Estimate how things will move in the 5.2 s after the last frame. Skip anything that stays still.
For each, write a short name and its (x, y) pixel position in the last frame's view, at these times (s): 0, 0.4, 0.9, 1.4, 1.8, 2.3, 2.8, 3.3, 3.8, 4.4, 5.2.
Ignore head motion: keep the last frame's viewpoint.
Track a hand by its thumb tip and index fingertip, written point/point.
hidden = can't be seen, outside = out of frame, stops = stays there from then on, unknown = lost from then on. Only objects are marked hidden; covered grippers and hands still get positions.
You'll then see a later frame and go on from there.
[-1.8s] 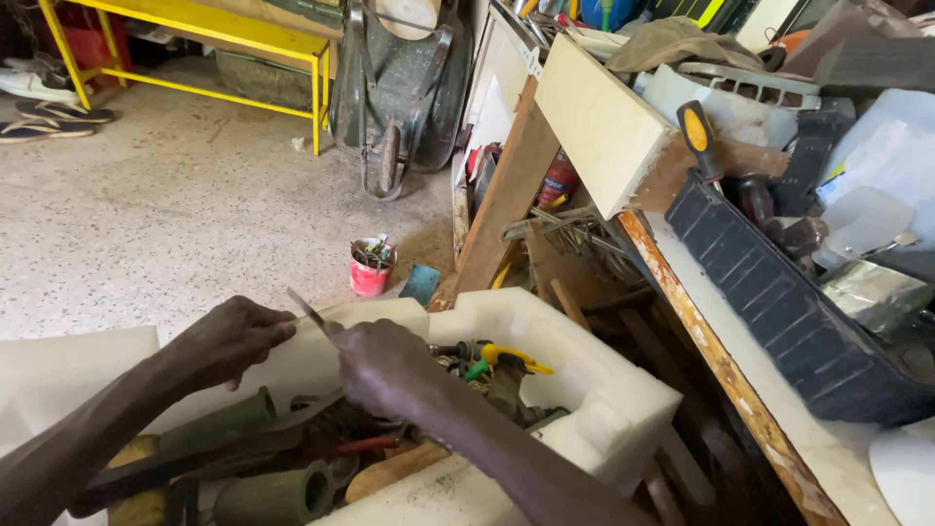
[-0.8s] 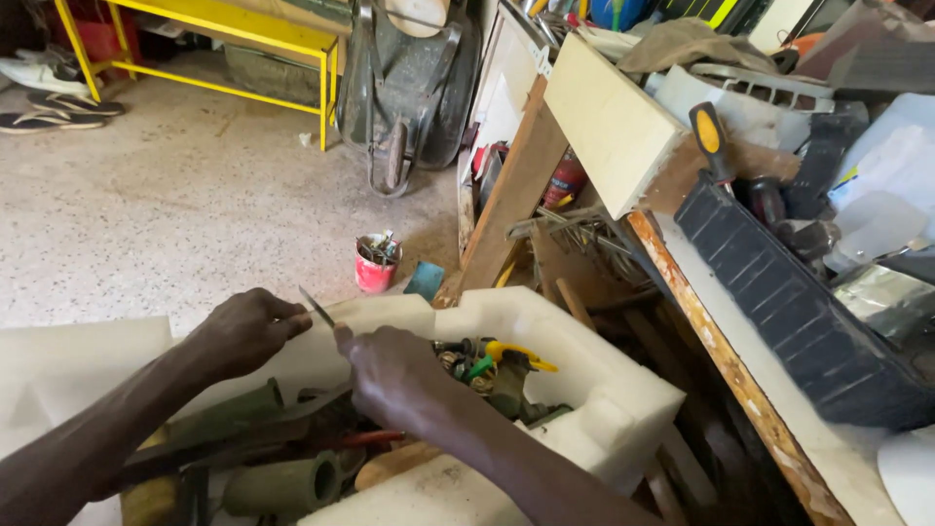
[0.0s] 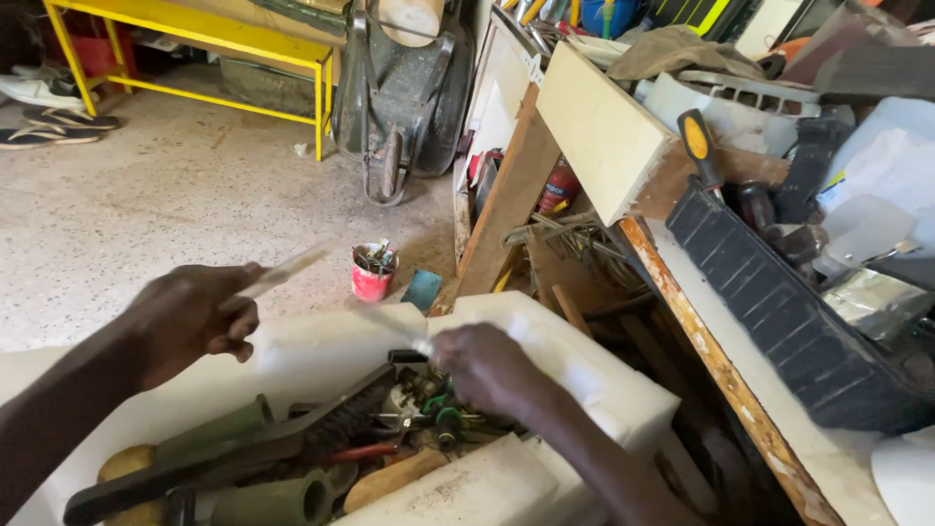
hacksaw blade: (415, 339) (356, 375) (356, 375) (356, 375) (356, 375) (356, 375) (425, 392) (435, 372) (436, 367) (414, 366) (399, 334)
small clear plastic strip: (280, 273) (335, 293) (331, 340) (333, 341) (333, 337) (347, 326) (276, 302) (309, 332) (310, 331) (309, 331) (343, 333)
left hand: (257, 269)/(282, 295) (294, 292)/(327, 313) (313, 348)/(332, 331) (328, 346)/(334, 352) (306, 339)/(322, 320) (310, 338)/(316, 321) (252, 317)/(259, 295) (288, 345)/(298, 327) (302, 341)/(295, 327) (287, 350)/(295, 327) (339, 347)/(321, 345)
right hand: (439, 367)/(433, 376) (406, 343)/(419, 302) (339, 354)/(342, 327) (357, 348)/(361, 346) (361, 341)/(372, 346) (364, 338)/(385, 314) (371, 376)/(375, 382) (391, 338)/(393, 340) (388, 345)/(393, 346) (402, 366)/(425, 388) (372, 335)/(357, 310)

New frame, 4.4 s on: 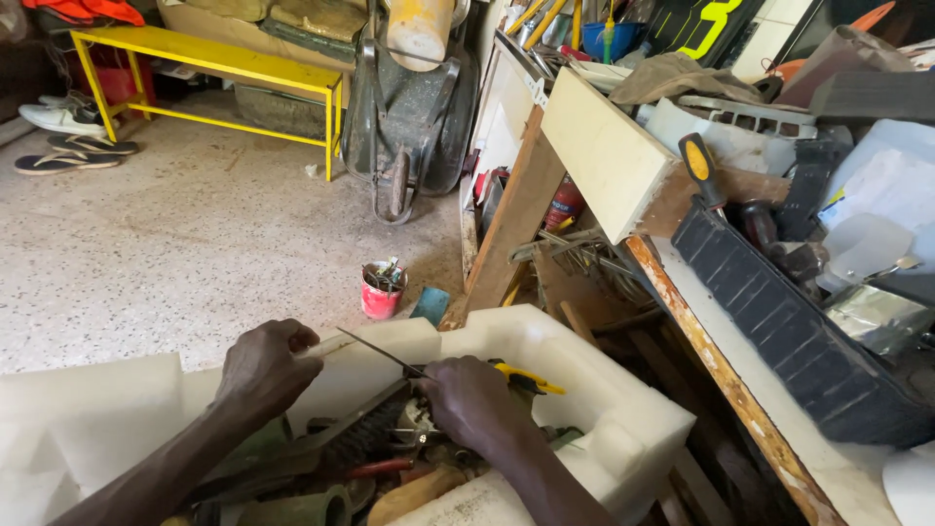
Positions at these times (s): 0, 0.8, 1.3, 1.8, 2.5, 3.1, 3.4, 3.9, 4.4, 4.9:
hacksaw blade: (431, 380) (416, 349) (406, 330) (417, 352) (377, 355) (377, 343) (378, 349) (372, 352) (369, 353) (377, 355)
small clear plastic strip: (329, 346) (361, 348) (387, 343) (390, 344) (352, 350) (359, 344) (352, 341) stops
left hand: (309, 365)/(315, 342) (358, 362)/(340, 360) (372, 357)/(365, 355) (388, 359)/(373, 362) (350, 362)/(348, 352) (350, 361)/(344, 361) (332, 355)/(326, 359) (341, 352)/(336, 342) (339, 356)/(329, 359) (346, 358)/(337, 351)
right hand: (419, 380)/(440, 401) (389, 350)/(374, 326) (423, 360)/(408, 339) (417, 368)/(408, 351) (376, 365)/(367, 354) (384, 349)/(373, 340) (383, 365)/(365, 360) (393, 374)/(382, 368) (392, 378)/(389, 383) (388, 371)/(381, 374)

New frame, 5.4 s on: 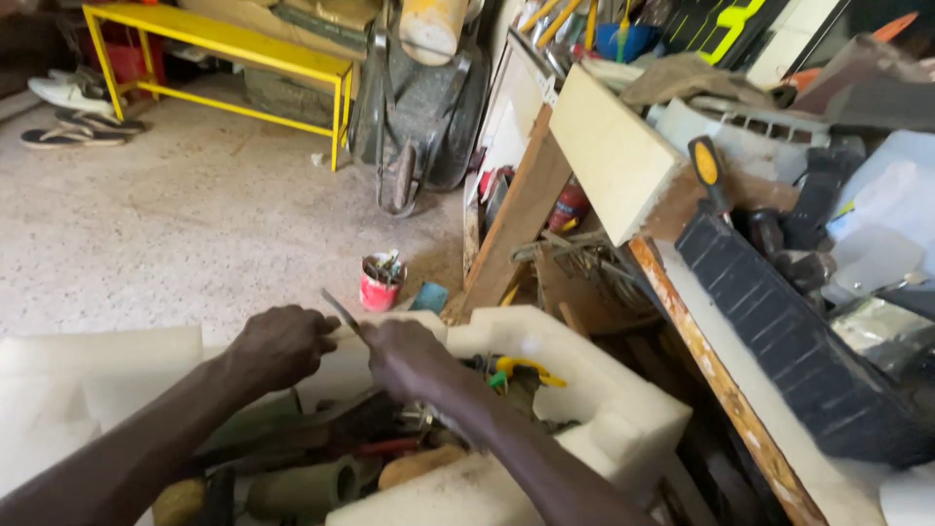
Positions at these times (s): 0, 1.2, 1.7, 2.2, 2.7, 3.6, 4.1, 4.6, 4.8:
hacksaw blade: (358, 330) (367, 336) (361, 328) (365, 343) (372, 340) (357, 325) (355, 322) (368, 333) (373, 351)
small clear plastic strip: (342, 332) (344, 330) (344, 326) (341, 326) (346, 320) (344, 321) (342, 317) (332, 314) (331, 318)
left hand: (328, 344)/(322, 335) (335, 338)/(330, 330) (340, 334)/(333, 329) (312, 342)/(311, 346) (336, 328)/(325, 331) (337, 330)/(325, 336) (333, 331)/(321, 334) (324, 325)/(315, 327) (321, 328)/(312, 328)
right hand: (376, 375)/(364, 357) (386, 370)/(376, 354) (375, 368)/(383, 364) (381, 381)/(364, 349) (395, 363)/(376, 330) (365, 362)/(366, 352) (363, 354)/(364, 338) (377, 344)/(368, 337) (380, 356)/(366, 338)

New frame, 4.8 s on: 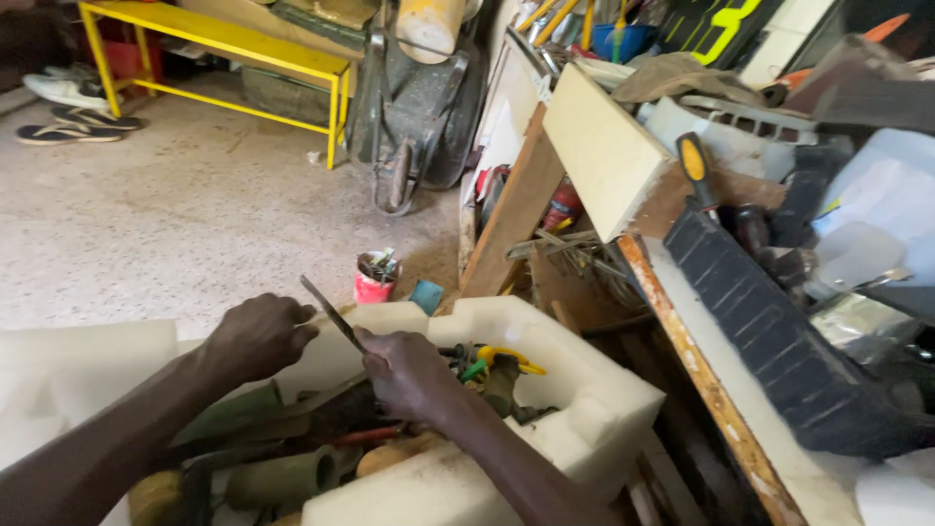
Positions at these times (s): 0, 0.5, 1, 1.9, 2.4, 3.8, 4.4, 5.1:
hacksaw blade: (361, 348) (418, 387) (403, 373) (403, 373) (392, 367) (332, 332) (317, 339) (310, 329)
small clear plastic strip: (323, 317) (345, 253) (343, 297) (336, 263) (346, 291) (320, 310) (321, 315) (317, 323)
left hand: (312, 326)/(304, 327) (312, 278)/(328, 243) (348, 306)/(362, 279) (336, 262)/(330, 277) (322, 303)/(311, 292) (304, 326)/(292, 328) (287, 338)/(285, 343) (301, 336)/(280, 341)
right hand: (369, 354)/(356, 336) (418, 393)/(408, 377) (359, 307)/(369, 285) (344, 260)/(347, 272) (388, 351)/(401, 328) (361, 371)/(348, 355) (367, 384)/(341, 357) (338, 360)/(330, 366)

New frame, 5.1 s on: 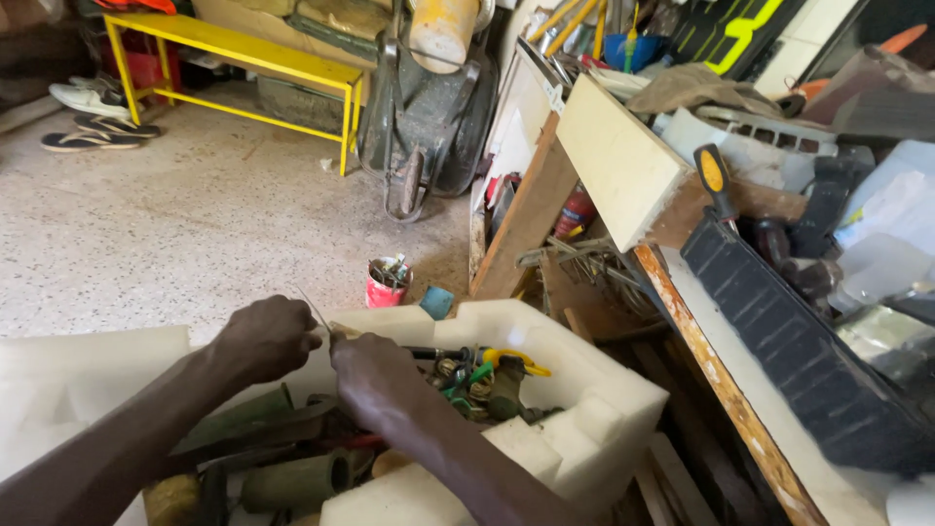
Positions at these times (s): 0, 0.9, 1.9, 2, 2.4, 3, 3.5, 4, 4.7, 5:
hacksaw blade: (330, 333) (357, 301) (352, 341) (354, 336) (364, 342) (353, 352) (360, 370) (381, 333) (378, 354) (419, 380)
left hand: (318, 340)/(297, 345) (315, 331)/(313, 315) (319, 329)/(299, 346) (329, 330)/(314, 341) (331, 329)/(317, 345) (311, 327)/(296, 340) (314, 331)/(298, 344) (319, 336)/(299, 354) (321, 334)/(307, 350) (324, 335)/(313, 356)
right hand: (354, 365)/(347, 371) (374, 327)/(360, 293) (393, 368)/(356, 339) (380, 358)/(357, 342) (405, 372)/(372, 339) (396, 394)/(360, 355) (371, 380)/(353, 351) (407, 371)/(376, 333) (395, 387)/(376, 368) (421, 399)/(393, 373)

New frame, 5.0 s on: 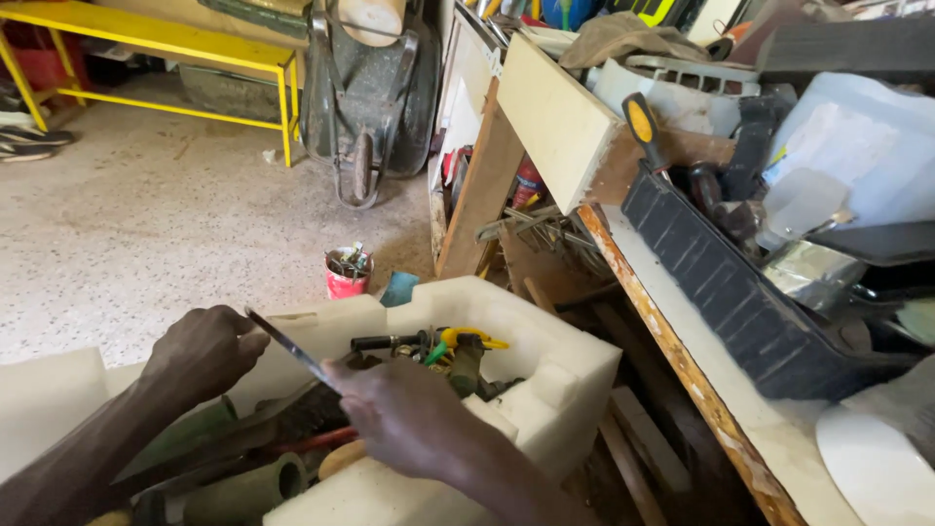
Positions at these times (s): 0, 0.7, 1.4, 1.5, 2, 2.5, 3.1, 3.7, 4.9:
hacksaw blade: (324, 377) (393, 344) (424, 367) stops
small clear plastic strip: (285, 319) (308, 308) (268, 286) (250, 309) (249, 316) (233, 332) (287, 309) (226, 343) (233, 350)
left hand: (256, 338)/(248, 361) (282, 320)/(283, 296) (257, 280)/(267, 302) (257, 290)/(208, 338) (243, 279)/(219, 328) (248, 301)/(191, 353) (279, 313)/(279, 342) (248, 310)/(181, 345) (257, 316)/(200, 356)
right hand: (353, 392)/(324, 369) (375, 352)/(412, 360) (271, 285)/(282, 295) (263, 319)/(259, 321) (265, 306)/(278, 335) (247, 325)/(266, 371) (299, 303)/(303, 324) (244, 328)/(227, 370) (246, 333)/(236, 374)

